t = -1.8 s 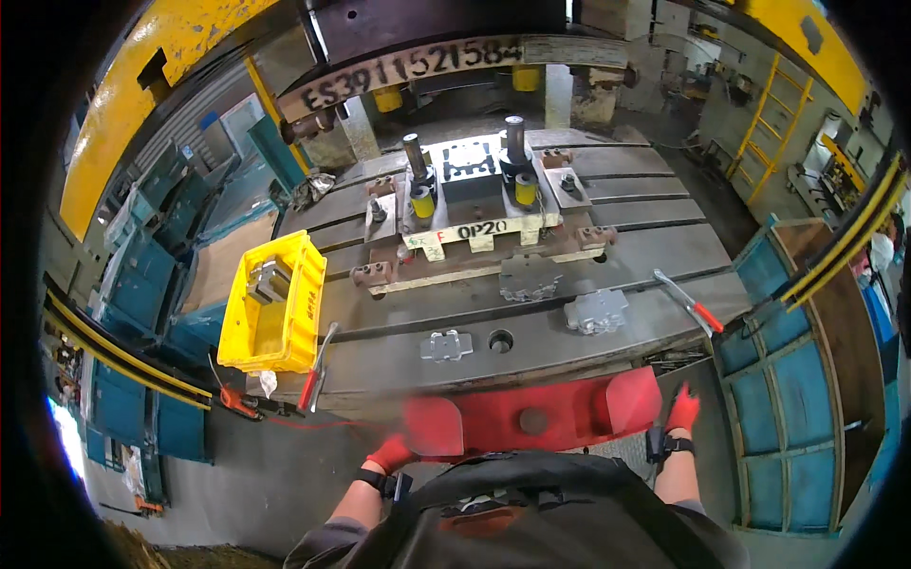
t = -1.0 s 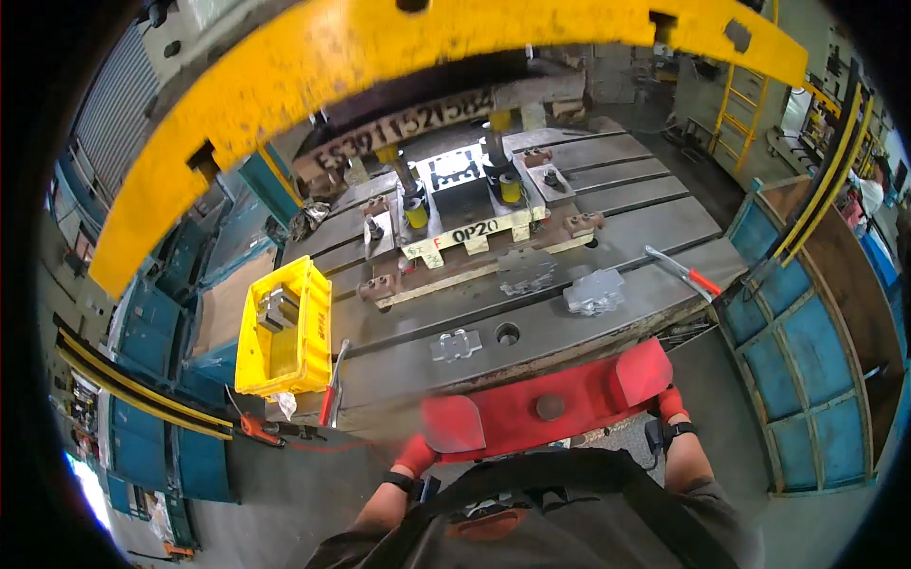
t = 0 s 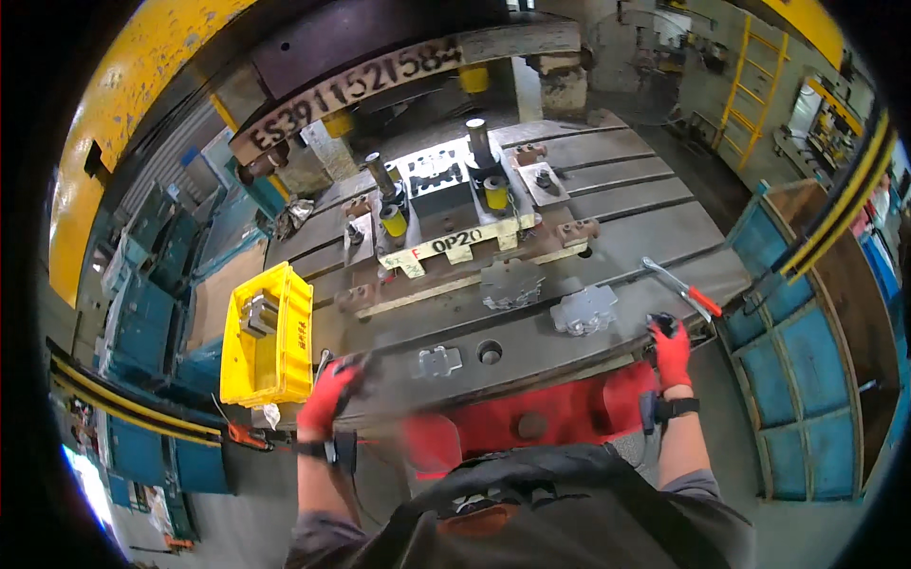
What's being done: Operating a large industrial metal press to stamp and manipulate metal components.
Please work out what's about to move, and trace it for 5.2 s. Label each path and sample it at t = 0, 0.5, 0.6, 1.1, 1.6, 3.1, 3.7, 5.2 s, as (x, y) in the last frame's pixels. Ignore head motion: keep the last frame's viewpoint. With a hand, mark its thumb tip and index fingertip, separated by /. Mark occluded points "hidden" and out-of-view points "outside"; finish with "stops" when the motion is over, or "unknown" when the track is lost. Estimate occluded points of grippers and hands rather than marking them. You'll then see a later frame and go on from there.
notched sheet metal plate: (431, 171) (431, 171) (431, 171) (436, 168) (440, 188) (436, 363) stops
notched sheet metal plate: (584, 307) (584, 307) (584, 307) (581, 309) (580, 311) (430, 160) (420, 166) (436, 170)
left hand: (361, 368)/(372, 363) (416, 171)/(398, 178) (413, 185)/(397, 182) (419, 174)/(410, 172) (397, 198)/(402, 191) (367, 397)/(375, 390) (385, 470)/(392, 471) (426, 458)/(430, 455)
right hand: (649, 325)/(664, 319) (595, 314)/(614, 297) (593, 315)/(611, 298) (597, 317)/(614, 299) (603, 304)/(612, 301) (456, 153)/(464, 144) (427, 183)/(428, 154) (637, 398)/(650, 387)

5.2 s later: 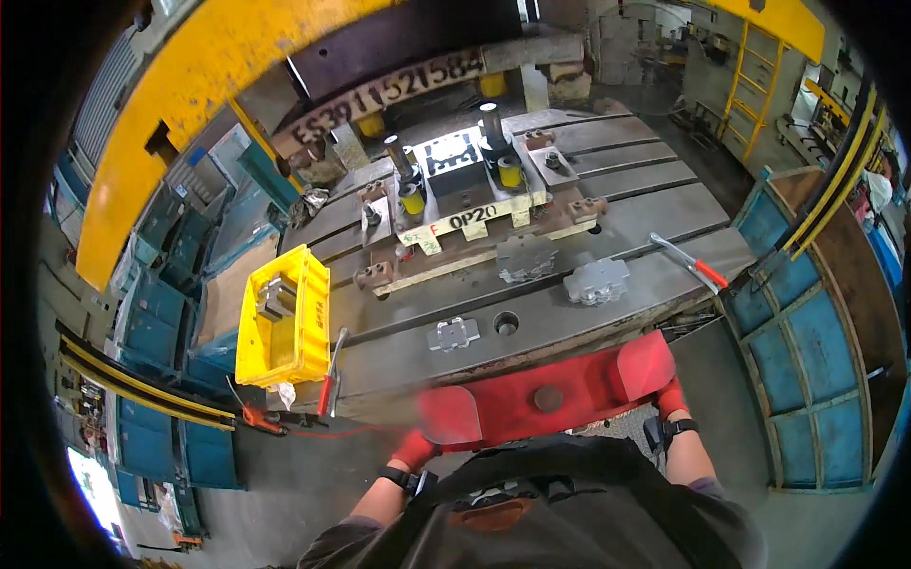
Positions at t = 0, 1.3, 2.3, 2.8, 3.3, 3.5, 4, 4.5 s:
notched sheet metal plate: (451, 152) (451, 152) (451, 152) (465, 164) (452, 333) stops
notched sheet metal plate: (596, 279) (596, 279) (596, 279) (596, 280) (595, 280) (597, 280) (606, 262) (501, 154)
left hand: (443, 436)/(447, 433) (419, 199)/(422, 200) (429, 147)/(429, 140) (420, 160)/(426, 150) (423, 338)/(421, 325) (426, 345)/(415, 330) (438, 347)/(425, 326) (390, 382)/(393, 383)
right hand: (650, 375)/(662, 365) (608, 286)/(628, 266) (606, 294)/(630, 269) (605, 293)/(629, 270) (625, 273)/(627, 274) (622, 271)/(627, 271) (627, 266)/(639, 253) (530, 153)/(530, 134)

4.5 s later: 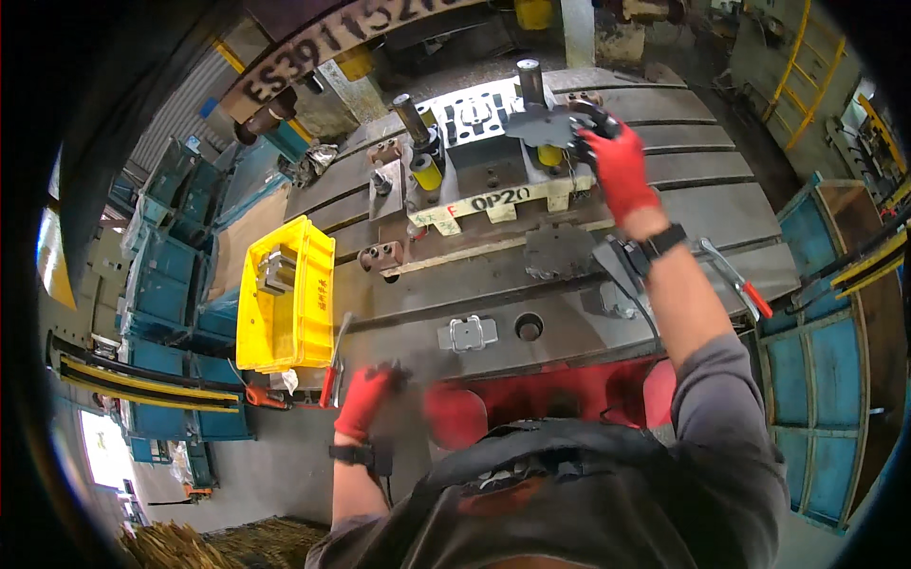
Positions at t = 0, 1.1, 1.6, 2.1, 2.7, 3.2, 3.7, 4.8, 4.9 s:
notched sheet metal plate: (542, 128) (468, 117) (476, 117) (476, 117) (476, 117) (476, 117) (476, 117) (473, 114) (468, 107)
left hand: (396, 378)/(400, 376) (414, 427)/(420, 430) (442, 438)/(446, 432) (449, 428)/(454, 427) (450, 418)/(456, 420) (438, 430)/(443, 419) (398, 405)/(409, 415) (456, 79)/(461, 87) (441, 70)/(450, 72)
right hand: (579, 130)/(580, 105) (455, 160)/(465, 125) (640, 274)/(649, 249) (671, 388)/(673, 377) (677, 381)/(689, 371) (671, 380)/(680, 370) (718, 361)/(736, 358) (644, 299)/(673, 278) (644, 298)/(672, 276)

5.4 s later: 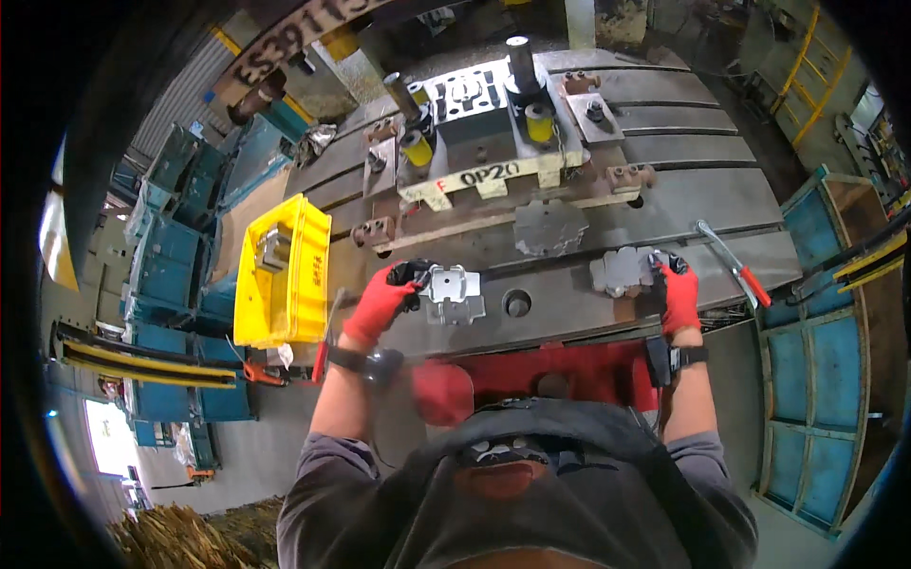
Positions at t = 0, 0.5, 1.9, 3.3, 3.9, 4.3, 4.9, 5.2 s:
notched sheet metal plate: (451, 284) (459, 306) stops
notched sheet metal plate: (623, 269) (626, 264) (463, 89) (462, 96) stops
left hand: (416, 289)/(426, 269) (444, 323)/(428, 285) (392, 428)/(393, 412) (409, 420)/(415, 416) (418, 421)/(420, 412) (435, 412)/(440, 408) (445, 404)/(449, 401) (444, 404)/(446, 406)
right hand: (660, 262)/(661, 255) (659, 252)/(669, 244) (485, 76)/(499, 67) (460, 156)/(458, 103) (453, 147)/(456, 103) (683, 253)/(692, 242) (678, 372)/(679, 363) (675, 362)/(674, 360)

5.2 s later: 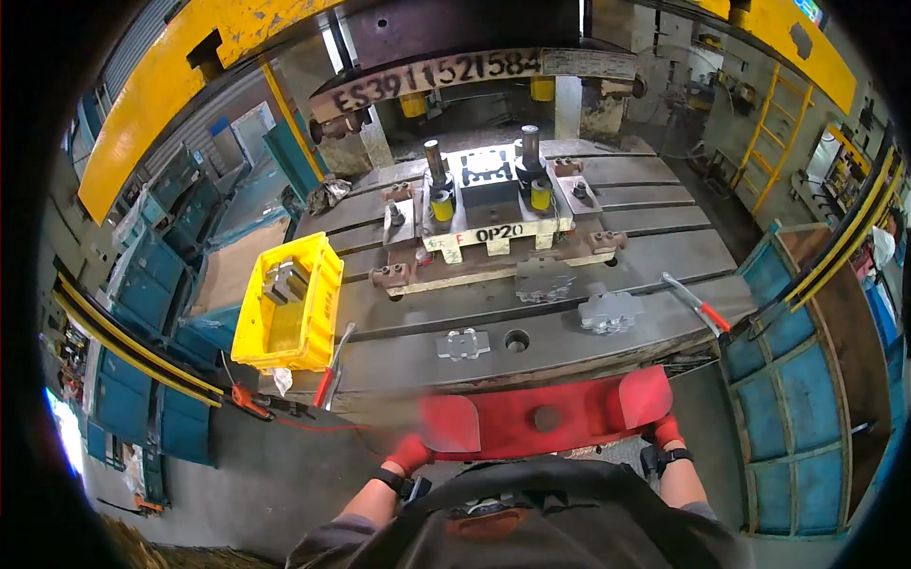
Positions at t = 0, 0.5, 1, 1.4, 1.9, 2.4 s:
left hand: (435, 447)/(436, 450) (440, 442)/(440, 442) (427, 450)/(431, 446) (392, 380)/(399, 377) (469, 164)/(460, 162) (474, 166)/(459, 170)
right hand: (653, 402)/(651, 403) (653, 403)/(653, 402) (652, 409)/(652, 406) (672, 336)/(687, 330) (609, 319)/(635, 296) (611, 321)/(637, 297)

